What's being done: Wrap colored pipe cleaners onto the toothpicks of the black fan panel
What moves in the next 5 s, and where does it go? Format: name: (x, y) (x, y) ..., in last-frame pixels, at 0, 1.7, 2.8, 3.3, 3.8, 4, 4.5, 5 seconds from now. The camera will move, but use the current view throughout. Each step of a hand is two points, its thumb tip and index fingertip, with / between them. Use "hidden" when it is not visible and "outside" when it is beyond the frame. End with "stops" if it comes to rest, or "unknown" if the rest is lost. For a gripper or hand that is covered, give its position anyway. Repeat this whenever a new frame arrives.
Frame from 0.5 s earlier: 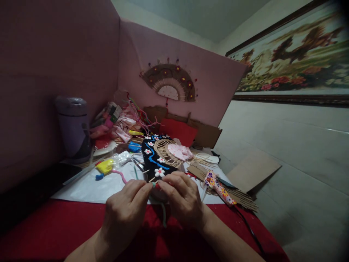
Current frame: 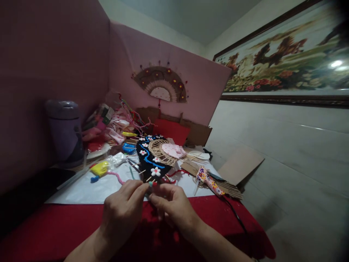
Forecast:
pale teal pipe cleaner: (133, 173) (133, 173) (142, 194) (141, 195) (138, 188) stops
left hand: (143, 189)/(150, 186) (110, 171)/(113, 170) (130, 176)/(136, 173) (132, 173)/(134, 175) (125, 170)/(127, 166) (124, 168)/(129, 165) (108, 151)/(110, 155) (97, 165)/(99, 168)
right hand: (150, 196)/(149, 194) outside outside/(94, 249) unknown

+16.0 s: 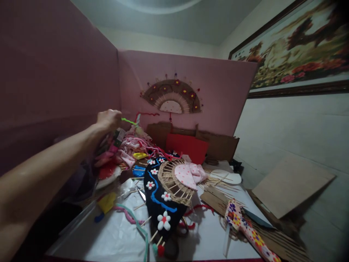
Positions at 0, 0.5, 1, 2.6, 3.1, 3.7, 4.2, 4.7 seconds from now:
bright green pipe cleaner: (130, 122) (129, 116) (130, 142) (197, 208) (195, 210) (192, 209) (194, 206) (206, 217)
tangled bunch of red and multicolored pipe cleaners: (166, 155) (166, 155) (166, 155) hidden (151, 146) (137, 163) (140, 161) (140, 163)
left hand: (121, 116)/(116, 113) (125, 123)/(126, 124) (127, 162)/(122, 164) unknown

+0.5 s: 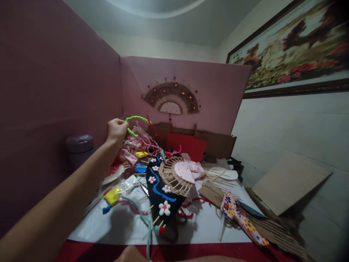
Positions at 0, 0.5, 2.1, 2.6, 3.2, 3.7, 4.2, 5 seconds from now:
bright green pipe cleaner: (133, 117) (135, 140) (194, 198) (192, 199) (190, 199) (191, 196) (201, 204) (208, 210)
tangled bunch of red and multicolored pipe cleaners: (166, 153) (166, 153) hidden (153, 145) (140, 160) (142, 158) stops
left hand: (129, 124)/(130, 125) (133, 156)/(128, 158) unknown

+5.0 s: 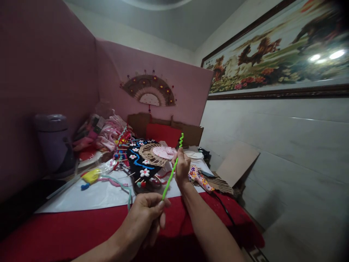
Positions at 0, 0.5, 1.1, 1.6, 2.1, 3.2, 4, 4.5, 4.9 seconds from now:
bright green pipe cleaner: (174, 167) (164, 167) (162, 155) (168, 180) (150, 157) (162, 167) (167, 165) stops
left hand: (171, 198)/(170, 206) (146, 204)/(153, 209) (150, 187)/(149, 204) unknown
right hand: (180, 148)/(175, 160) (193, 145)/(184, 155) (168, 129)/(164, 140) (191, 130)/(183, 141) (144, 187)/(137, 178) (138, 176)/(133, 173) (141, 178)/(137, 177) (140, 180)/(135, 177) (140, 181)/(133, 175)

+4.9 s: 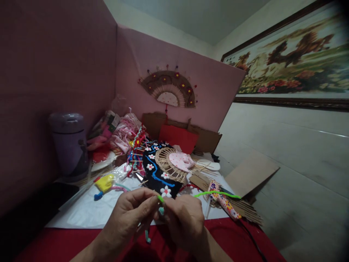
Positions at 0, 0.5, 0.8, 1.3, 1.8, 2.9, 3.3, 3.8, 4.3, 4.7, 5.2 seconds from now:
bright green pipe cleaner: (201, 194) (186, 191) (186, 191) (190, 191) (196, 191) (201, 200) (199, 196) (199, 200) (206, 201) (200, 199) (200, 202)
left hand: (159, 195)/(161, 206) (154, 217)/(168, 210) (155, 212)/(166, 215) (155, 207)/(161, 212) (158, 205)/(162, 206) (153, 204)/(164, 200) (160, 207)/(160, 202) (160, 206)/(156, 209) (156, 204)/(161, 204) (155, 204)/(158, 208) (154, 206)/(160, 208)
right hand: (168, 211)/(160, 203) (169, 205)/(168, 215) (169, 206)/(168, 217) (166, 215)/(159, 214) (168, 211)/(161, 209) (166, 210)/(161, 202) (166, 215)/(158, 213) (166, 219)/(159, 216) (168, 214)/(161, 211) stops

